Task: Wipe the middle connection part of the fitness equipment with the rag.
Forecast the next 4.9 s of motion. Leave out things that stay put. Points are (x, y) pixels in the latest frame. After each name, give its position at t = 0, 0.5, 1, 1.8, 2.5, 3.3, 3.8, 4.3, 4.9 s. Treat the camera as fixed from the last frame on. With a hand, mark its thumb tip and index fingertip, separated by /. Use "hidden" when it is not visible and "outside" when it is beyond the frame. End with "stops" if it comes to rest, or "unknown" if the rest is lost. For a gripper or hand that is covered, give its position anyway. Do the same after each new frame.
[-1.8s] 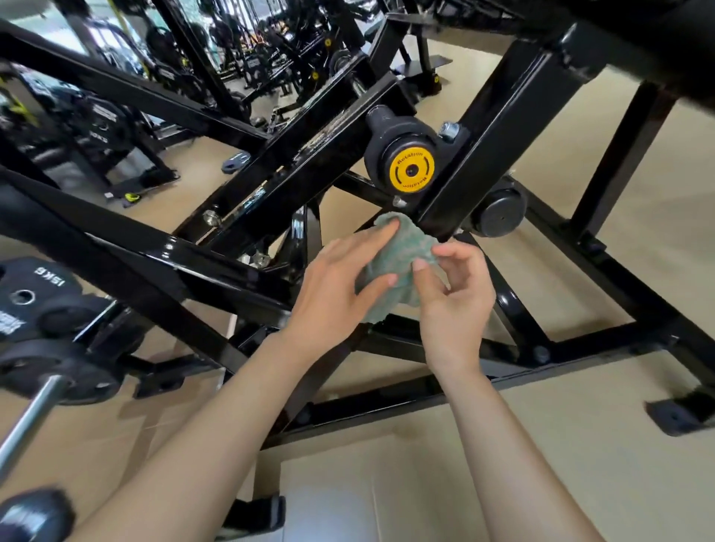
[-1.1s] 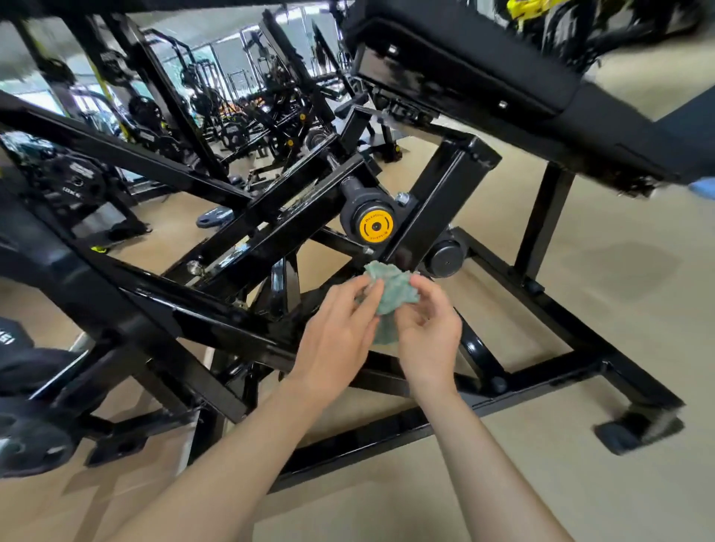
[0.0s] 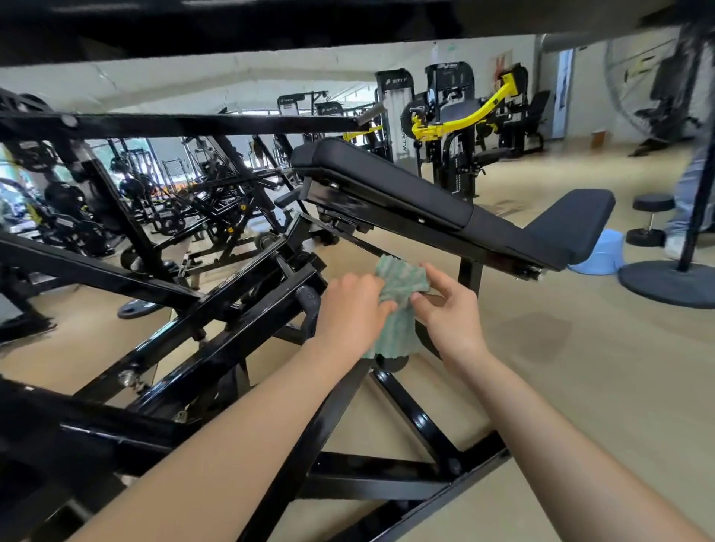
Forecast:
green cleaning rag: (399, 302) (387, 353) (324, 475) (324, 475) (393, 485) (398, 484) (363, 506) (375, 524) (388, 528)
left hand: (394, 296)/(375, 296) (358, 350)/(363, 344) (300, 476)/(305, 472) (320, 507)/(325, 508) (385, 508)/(390, 504) (387, 502)/(388, 509) (341, 512)/(343, 515) (370, 532)/(355, 499) (382, 535)/(389, 504)
right hand: (415, 298)/(423, 264) (394, 352)/(402, 317) (344, 454)/(336, 431) (335, 488)/(324, 457) (403, 491)/(393, 465) (408, 490)/(392, 466) (381, 496)/(376, 491) outside/(400, 534) (400, 536)/(408, 527)

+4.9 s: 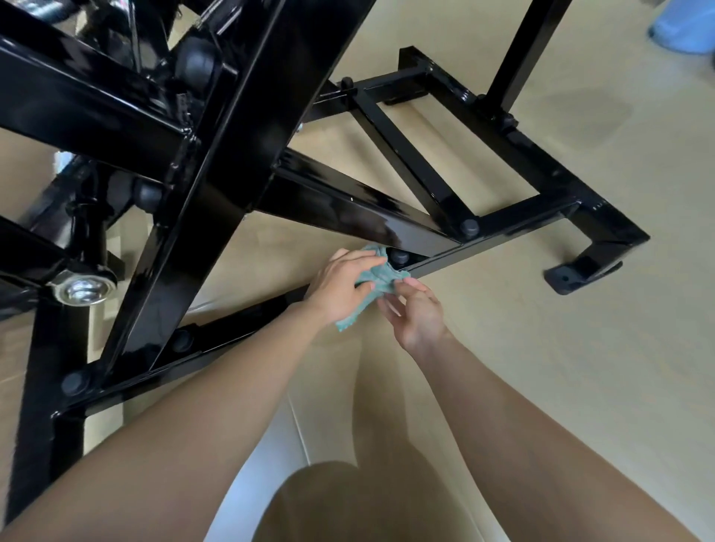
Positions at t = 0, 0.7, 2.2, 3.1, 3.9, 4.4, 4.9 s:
green cleaning rag: (377, 279) (323, 293) (366, 274) (228, 334) (180, 247) (180, 261) (151, 317)
left hand: (368, 284)/(381, 257) (306, 317)/(312, 296) (364, 308)/(365, 270) (226, 341)/(215, 326) (192, 299)/(148, 238) (202, 334)/(149, 250) (148, 344)/(125, 297)
right hand: (391, 287)/(400, 281) (323, 311)/(331, 314) (385, 285)/(387, 284) (264, 289)/(264, 285) (208, 277)/(208, 283) (222, 262)/(224, 248) (183, 311)/(189, 305)

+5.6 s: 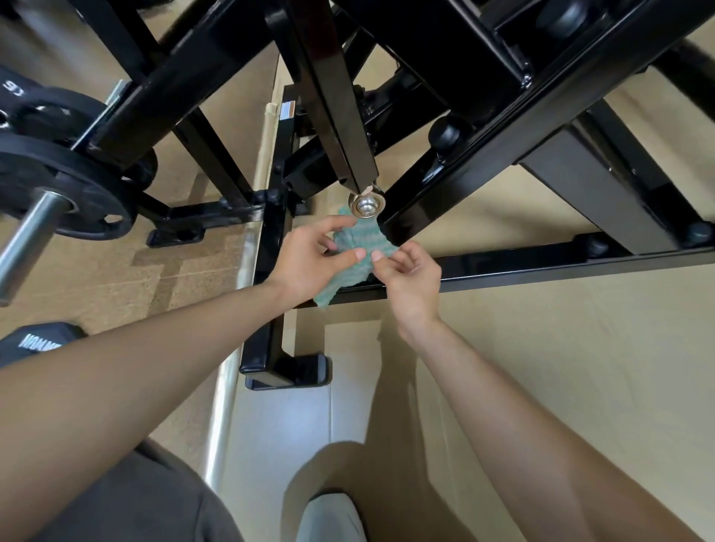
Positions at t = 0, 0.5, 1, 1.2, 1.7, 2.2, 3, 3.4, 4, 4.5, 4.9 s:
green cleaning rag: (357, 251) (324, 276) (340, 278) (323, 304) (277, 242) (281, 269) (277, 319) (291, 318) (286, 335) (327, 355) (362, 339)
left hand: (363, 253)/(356, 222) (321, 287)/(314, 257) (335, 278)/(324, 273) (312, 306)/(305, 299) (269, 257)/(268, 242) (277, 286)/(274, 290) (271, 354)/(269, 349) (272, 323)/(278, 323) (277, 346)/(289, 340) (325, 342)/(325, 333) (356, 323)/(357, 314)
right hand: (374, 256)/(382, 250) (340, 281)/(351, 280) (359, 278)/(368, 272) (355, 281)/(357, 281) (349, 267)/(366, 258) (347, 267)/(360, 263) (360, 261)/(382, 254) (370, 260)/(382, 261) (372, 258)/(383, 263) (355, 316)/(358, 306) (367, 333)/(366, 324)

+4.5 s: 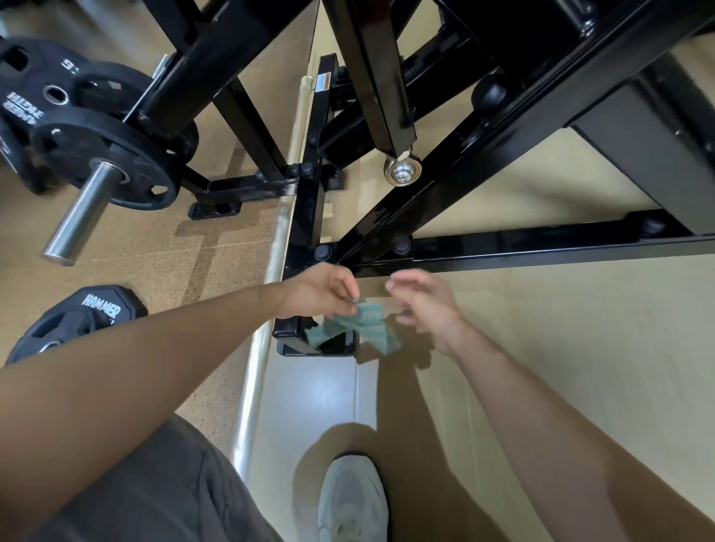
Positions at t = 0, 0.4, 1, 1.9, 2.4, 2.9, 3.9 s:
green cleaning rag: (357, 324) (392, 311) (409, 281) (423, 281) (440, 279) (471, 277) (564, 272)
left hand: (355, 311)/(356, 303) (387, 294)/(388, 285) (362, 259)/(360, 228) (367, 259)/(359, 226) (376, 264)/(360, 226) (390, 284)/(361, 229) (494, 269)/(507, 245)
right hand: (386, 287)/(389, 278) (398, 305)/(397, 296) (424, 281)/(413, 279) (451, 262)/(441, 265) (480, 247)/(450, 262) (496, 246)/(481, 260) (603, 251)/(581, 255)

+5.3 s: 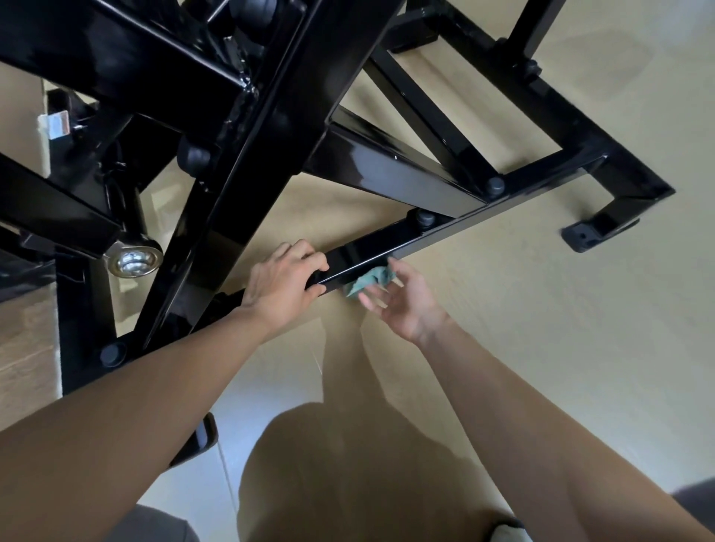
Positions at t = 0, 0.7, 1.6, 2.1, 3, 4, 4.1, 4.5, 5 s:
green cleaning rag: (372, 279) (473, 247) (569, 151) (522, 162) (637, 197) (610, 138) (616, 142) (581, 114) (550, 90)
left hand: (324, 285)/(322, 267) (345, 280)/(345, 257) (481, 192)/(463, 176) (482, 193)/(459, 182) (478, 185)/(470, 177) (556, 180)/(537, 160) (560, 174)/(540, 155) (575, 170)/(550, 157) (570, 172)/(546, 156)
right hand: (384, 263)/(380, 268) (486, 240)/(488, 237) (560, 175)/(544, 166) (520, 189)/(509, 179) (654, 191)/(647, 182) (621, 149)/(610, 147) (628, 154)/(619, 148) (584, 129)/(580, 108) (545, 119)/(536, 88)

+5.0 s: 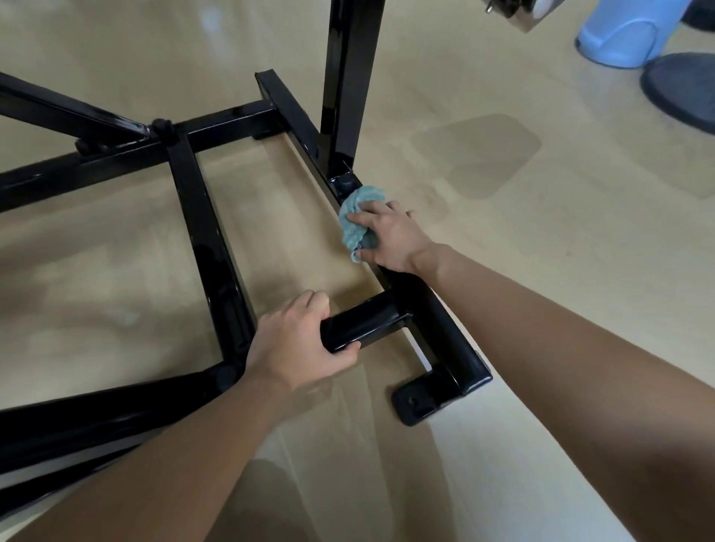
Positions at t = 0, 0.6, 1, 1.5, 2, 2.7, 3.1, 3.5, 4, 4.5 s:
green cleaning rag: (361, 218) (442, 288) (408, 272) (358, 323) (243, 294) (226, 243) (226, 239) (247, 271) (251, 278) (248, 271)
left hand: (355, 346)/(321, 325) (355, 347)/(320, 327) (357, 347)/(322, 328) (361, 339)/(349, 301) (233, 304)/(234, 288) (217, 245)/(216, 235) (225, 242)/(219, 239) (247, 264)/(242, 263) (248, 267)/(249, 268) (222, 294)/(247, 253)
right hand: (356, 254)/(349, 213) (447, 295)/(452, 297) (421, 282)/(419, 286) (373, 333)/(350, 325) (310, 335)/(327, 313) (295, 320)/(325, 323) stops

